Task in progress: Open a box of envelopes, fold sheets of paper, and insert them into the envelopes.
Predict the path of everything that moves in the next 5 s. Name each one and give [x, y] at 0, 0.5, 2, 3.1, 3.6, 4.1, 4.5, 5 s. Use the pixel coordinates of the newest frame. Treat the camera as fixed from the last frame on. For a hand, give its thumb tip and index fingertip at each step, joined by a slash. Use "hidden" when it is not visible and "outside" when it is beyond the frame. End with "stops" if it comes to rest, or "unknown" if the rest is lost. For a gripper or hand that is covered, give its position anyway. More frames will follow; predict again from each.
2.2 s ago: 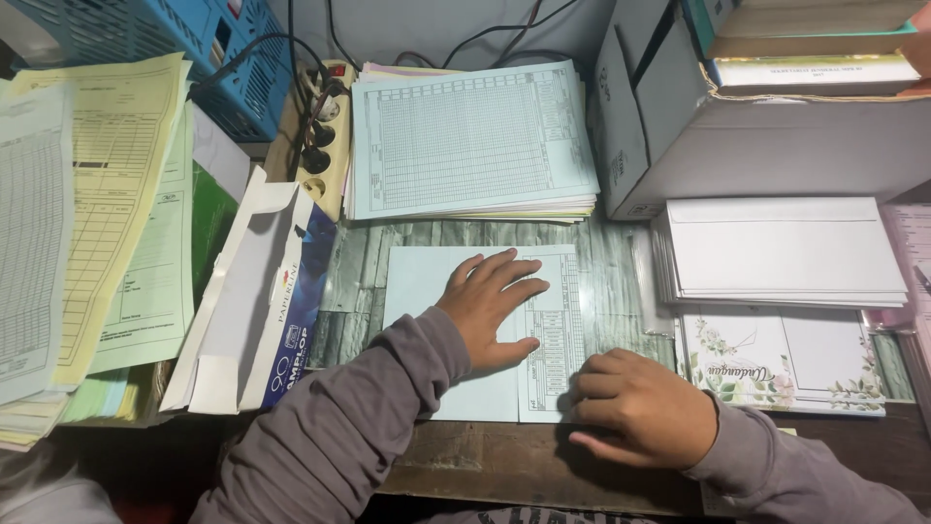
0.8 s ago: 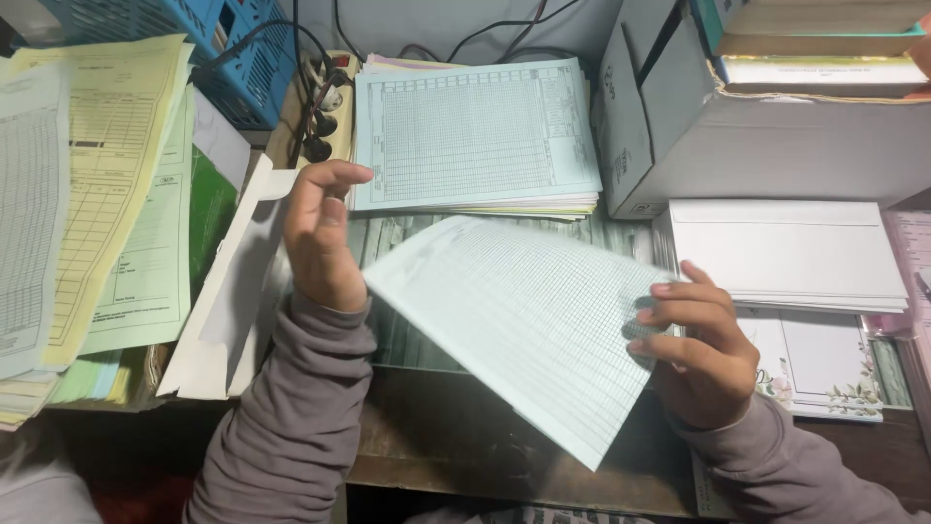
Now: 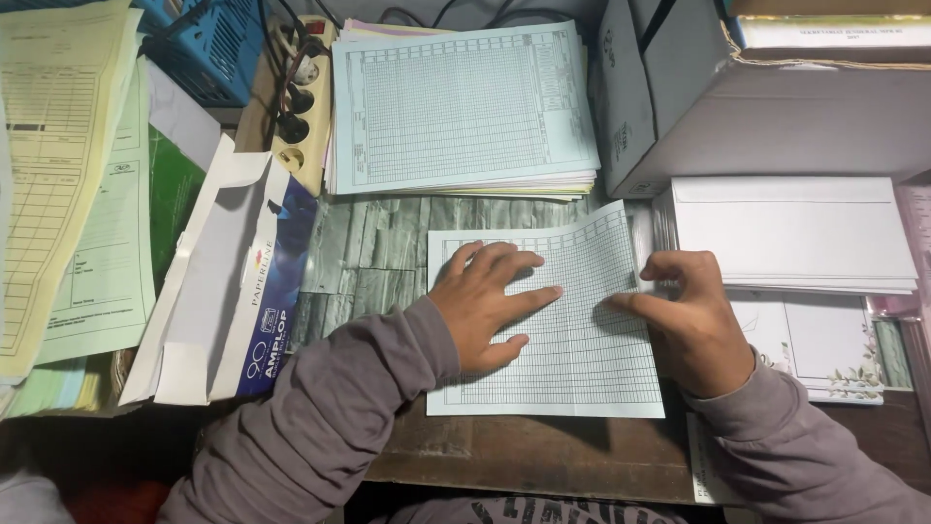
light blue printed form: [541, 317] [516, 306] [515, 323] [546, 321] [520, 339] [515, 306] [533, 308] [521, 306]
left hand: [524, 335]/[553, 294] [515, 331]/[521, 312] [518, 414]/[537, 261] [446, 236]/[449, 219] [494, 285]/[448, 217] [471, 271]/[450, 248] [484, 253]/[478, 240] [468, 269]/[470, 284]
right hand: [634, 299]/[613, 301] [585, 327]/[573, 270] [579, 464]/[560, 305] [596, 336]/[605, 317] [576, 345]/[551, 319] [553, 355]/[548, 300] stops

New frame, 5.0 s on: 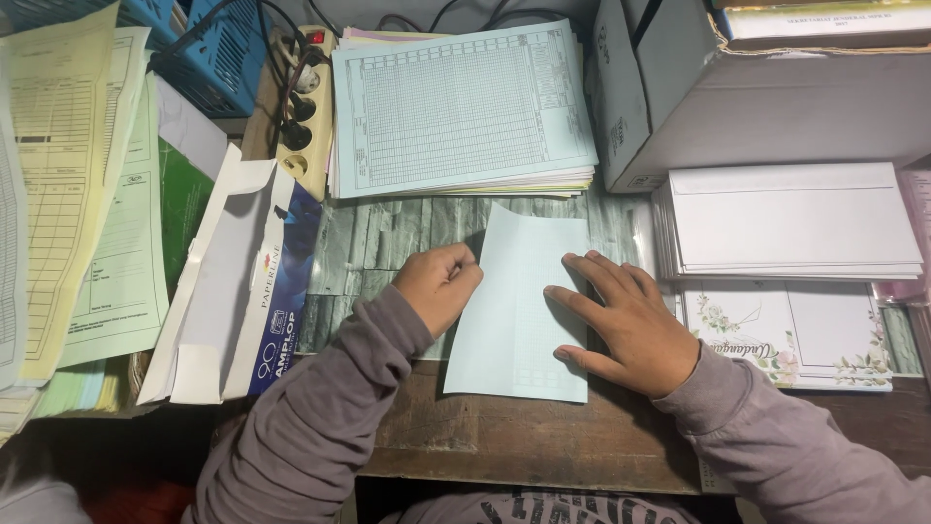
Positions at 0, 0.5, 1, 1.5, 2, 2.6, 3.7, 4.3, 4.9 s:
light blue printed form: [524, 303] [546, 307] [546, 309] [545, 314] [550, 318] [556, 317] [526, 372] stops
white envelope: [793, 215] [793, 215] [793, 215] [793, 215] [793, 215] [793, 215] [575, 295] [561, 322] [584, 280]
left hand: [471, 268]/[474, 282] [538, 306]/[552, 289] [550, 339]/[559, 271] [548, 393]/[529, 243] [540, 386]/[520, 243] [533, 396]/[530, 242] [530, 320]/[560, 295] [529, 297]/[573, 289] [537, 292]/[558, 287]
right hand: [557, 349]/[550, 294] [565, 350]/[563, 305] [581, 314]/[575, 263] [557, 357]/[554, 292] [558, 356]/[552, 292] [696, 288]/[704, 246] [575, 367]/[578, 373] [584, 300]/[577, 261] [642, 268]/[642, 261]

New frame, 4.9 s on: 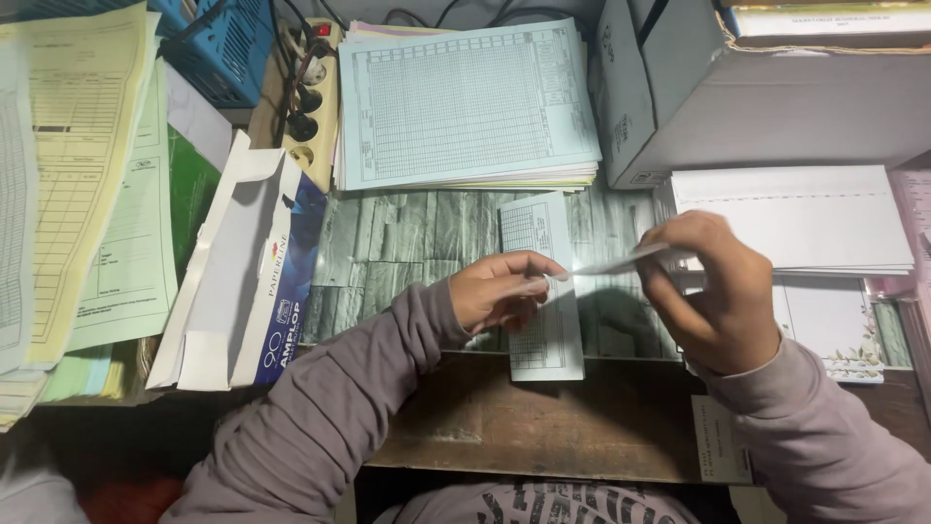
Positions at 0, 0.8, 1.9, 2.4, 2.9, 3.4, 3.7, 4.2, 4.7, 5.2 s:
light blue printed form: [540, 287] [540, 287] [540, 287] [540, 287] [540, 287] [526, 277] [553, 305] [577, 281] [578, 268] [583, 301]
white envelope: [589, 271] [555, 243] [545, 238] [535, 245] [540, 247] [495, 233] [484, 223] [496, 230] [493, 228] [488, 227]
left hand: [542, 283]/[563, 278] [533, 268]/[536, 242] [514, 261]/[501, 211] [567, 311]/[463, 172] [555, 303]/[471, 163] [495, 261]/[464, 160] [483, 247]/[461, 162] [497, 260]/[475, 172] [493, 255]/[464, 169] [495, 247]/[458, 163]
right hand: [649, 257]/[650, 249] [580, 274]/[603, 201] [579, 260]/[578, 234] [557, 281]/[564, 260] [555, 288]/[548, 284] [562, 310]/[518, 280] [574, 307]/[537, 278] [558, 332]/[538, 303] [568, 294]/[582, 222] [569, 338]/[583, 233]

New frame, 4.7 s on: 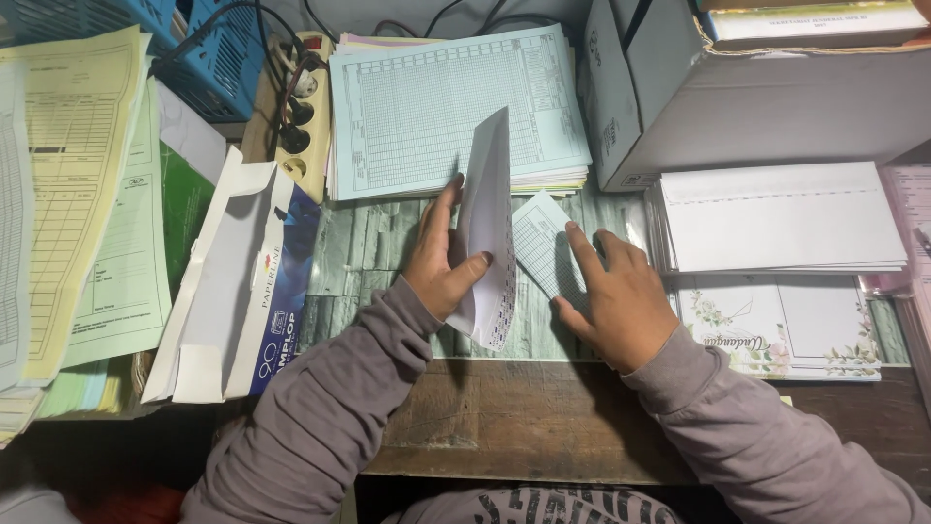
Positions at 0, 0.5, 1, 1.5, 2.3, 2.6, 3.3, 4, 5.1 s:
light blue printed form: [570, 271] [578, 303] [582, 255] [557, 277] [538, 299] [541, 297] [651, 215] [595, 247] [574, 236]
white envelope: [484, 233] [479, 233] [455, 216] [475, 226] [508, 253] [516, 259] [490, 236] [497, 238] [490, 229]
left hand: [484, 260]/[454, 176] [486, 252]/[447, 170] [460, 230]/[420, 160] [473, 244]/[428, 176] [518, 274]/[458, 176] [525, 290]/[466, 182] [507, 264]/[446, 182] [513, 274]/[448, 179] [510, 264]/[442, 178]
right hand: [561, 297]/[573, 225] [563, 341]/[574, 236] [603, 261]/[596, 236] [603, 265]/[563, 250] [542, 287]/[550, 223] [547, 301]/[555, 233] [649, 253]/[793, 208] [605, 263]/[598, 230] [551, 295]/[591, 196]

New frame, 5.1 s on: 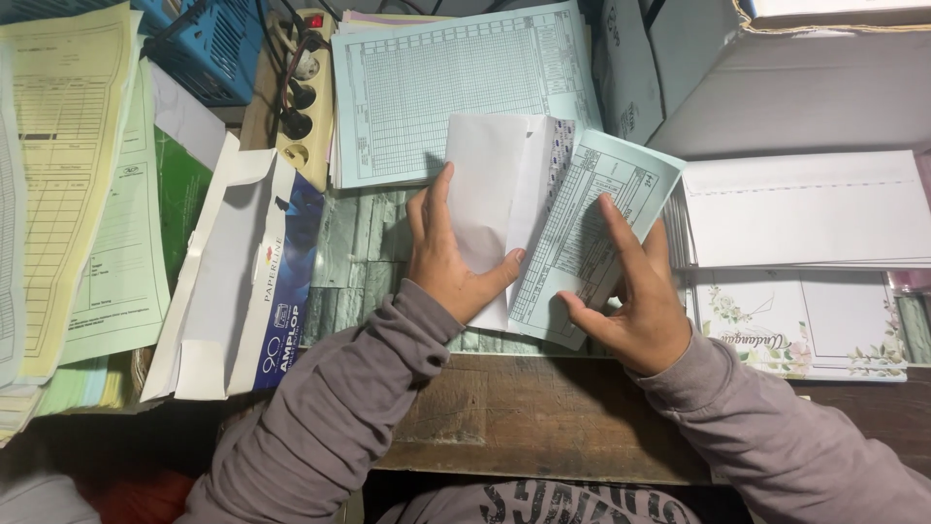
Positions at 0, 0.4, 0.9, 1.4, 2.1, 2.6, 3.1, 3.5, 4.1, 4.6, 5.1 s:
light blue printed form: [594, 237] [583, 245] [579, 256] [578, 259] [571, 248] hidden hidden hidden hidden hidden hidden
white envelope: [498, 221] [502, 223] [505, 222] [508, 222] [516, 234] [546, 259] [533, 248] [511, 265] [410, 287] [390, 280] [429, 306]
left hand: [519, 258]/[447, 167] [521, 264]/[452, 167] [525, 266]/[446, 162] [527, 270]/[446, 160] [494, 240]/[483, 191] [535, 277]/[518, 213] [516, 260]/[498, 206] [519, 264]/[490, 203] [420, 278]/[408, 232] [421, 305]/[399, 249] [415, 332]/[435, 257]
right hand: [561, 291]/[607, 188] [567, 289]/[602, 194] [568, 283]/[597, 195] [567, 285]/[596, 195] [594, 263]/[634, 171] [576, 280]/[584, 231] [590, 248]/[599, 217] [557, 287]/[538, 262] [542, 310]/[519, 280] stops

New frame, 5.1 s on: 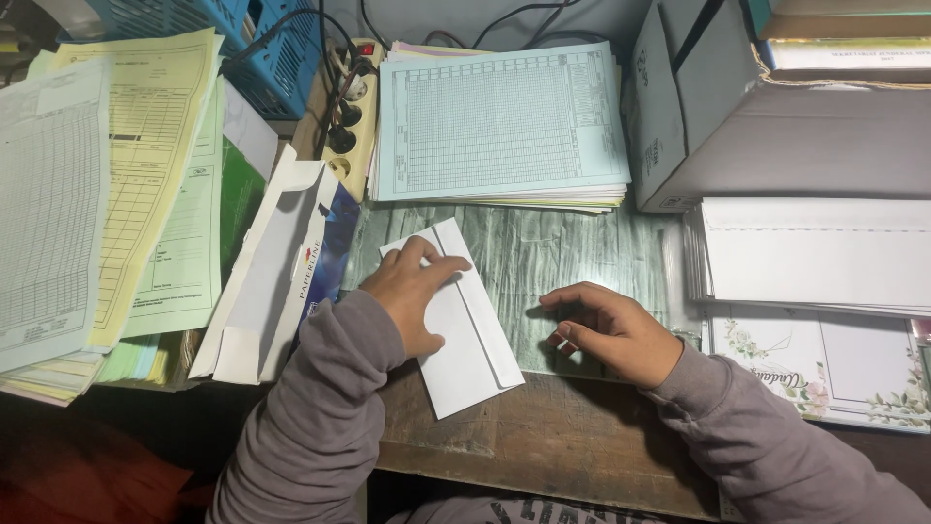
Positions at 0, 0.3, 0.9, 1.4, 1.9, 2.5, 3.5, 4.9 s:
white envelope: [451, 317] [445, 302] [444, 266] [438, 242] stops
light blue printed form: [500, 124] [500, 124] [500, 124] [500, 124] [500, 124] [503, 123] [504, 143] [520, 345]
left hand: [436, 341]/[460, 271] [430, 316]/[467, 272] [455, 311]/[452, 236] [462, 277]/[468, 235] [463, 227]/[460, 210] [448, 202]/[464, 183] [452, 199]/[467, 190] [479, 286]/[519, 236]
right hand: [561, 328]/[542, 303] [562, 327]/[544, 302] [562, 326]/[543, 303] [563, 326]/[544, 303] [561, 328]/[543, 307] [560, 330]/[541, 307] [596, 294]/[587, 275] [615, 321]/[599, 259]

